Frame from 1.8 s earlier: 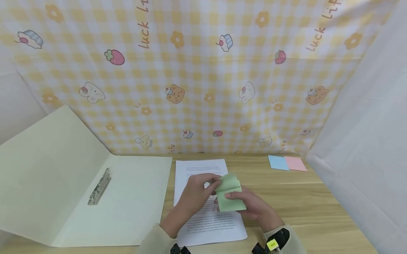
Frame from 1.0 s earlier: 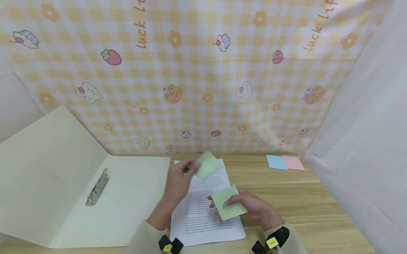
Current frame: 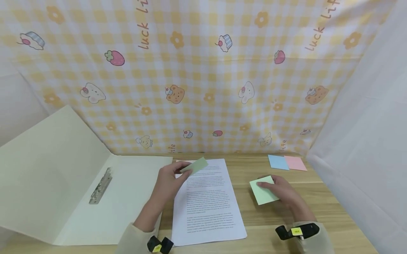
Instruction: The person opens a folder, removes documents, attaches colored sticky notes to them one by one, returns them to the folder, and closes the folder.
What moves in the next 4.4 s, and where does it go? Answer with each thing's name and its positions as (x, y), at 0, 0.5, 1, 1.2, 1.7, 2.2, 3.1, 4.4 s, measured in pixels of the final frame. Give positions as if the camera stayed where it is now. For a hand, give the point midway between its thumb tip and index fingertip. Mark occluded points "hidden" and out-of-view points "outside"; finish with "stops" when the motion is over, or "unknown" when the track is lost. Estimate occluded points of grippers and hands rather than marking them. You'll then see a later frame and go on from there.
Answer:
single green sticky note: (196, 167) (199, 173) (200, 174) (200, 174) (202, 176) (211, 181) (206, 191) (196, 199)
left hand: (189, 169) (192, 177) (193, 177) (193, 177) (195, 179) (201, 185) (191, 185) (183, 193)
right hand: (256, 184) (262, 187) (265, 190) (266, 190) (244, 181) (213, 180) (209, 181) (202, 191)

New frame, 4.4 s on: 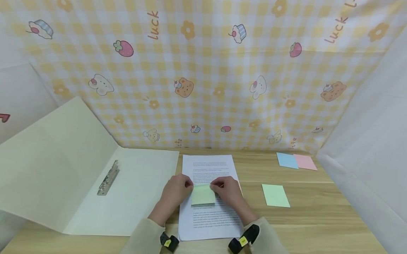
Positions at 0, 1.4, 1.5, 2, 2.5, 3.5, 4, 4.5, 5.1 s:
left hand: (190, 189) (190, 189) (190, 189) (192, 190) (193, 192) (193, 196) stops
right hand: (209, 187) (209, 187) (209, 187) (209, 187) (209, 187) (206, 188) (197, 195) (196, 196) (207, 194)

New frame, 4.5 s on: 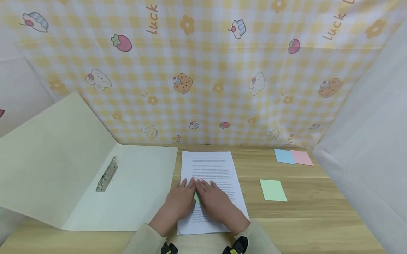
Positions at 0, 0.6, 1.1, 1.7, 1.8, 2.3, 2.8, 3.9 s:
right hand: (195, 192) (206, 190) (209, 191) (218, 183) (223, 180) (254, 169) (276, 162) (284, 166)

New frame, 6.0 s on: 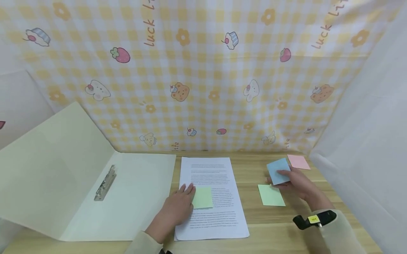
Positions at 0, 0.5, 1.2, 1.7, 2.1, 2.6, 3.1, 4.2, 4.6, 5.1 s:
blue sticky note pad: (279, 171) (262, 171) (240, 173) (236, 177) (235, 178) (235, 182) (229, 184) (224, 189) stops
single blue sticky note: hidden hidden hidden hidden hidden (234, 173) (230, 172) (219, 170) (216, 171) (215, 170)
left hand: (191, 197) (192, 195) (231, 177) (234, 182) (233, 183) (230, 177) (225, 174) (215, 168) (212, 167) (209, 165)
right hand: (275, 169) (261, 162) (240, 162) (233, 164) (232, 164) (231, 165) (220, 179) (218, 190) stops

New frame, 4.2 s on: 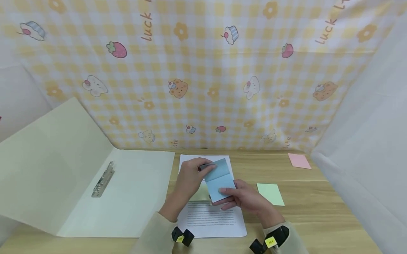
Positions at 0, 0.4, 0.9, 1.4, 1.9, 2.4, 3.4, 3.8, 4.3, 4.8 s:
blue sticky note pad: (222, 188) (219, 191) (220, 190) (224, 191) (232, 197) (262, 184) (295, 192) (294, 193) stops
single blue sticky note: (218, 169) (214, 170) (213, 169) (214, 170) (194, 155) (201, 158) (210, 164) (212, 166) (215, 168) (218, 171)
left hand: (213, 166) (210, 166) (207, 164) (209, 165) (190, 152) (195, 156) (206, 166) (208, 168) (209, 170) (211, 173)
right hand: (216, 189) (213, 192) (215, 192) (220, 195) (229, 201) (260, 185) (298, 193) (297, 197) (295, 201) (250, 179)

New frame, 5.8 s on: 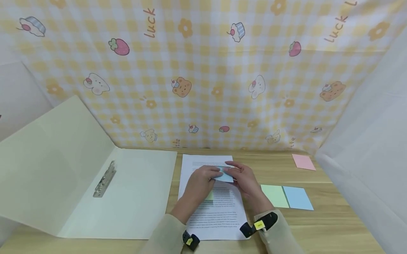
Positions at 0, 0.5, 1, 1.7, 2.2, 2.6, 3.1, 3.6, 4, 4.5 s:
left hand: (217, 176) (209, 168) (214, 167) (213, 170) (211, 170) (210, 173) (212, 178) stops
right hand: (224, 166) (228, 166) (227, 166) (229, 169) (227, 169) (226, 170) (226, 169) (226, 169) (224, 169) (208, 173)

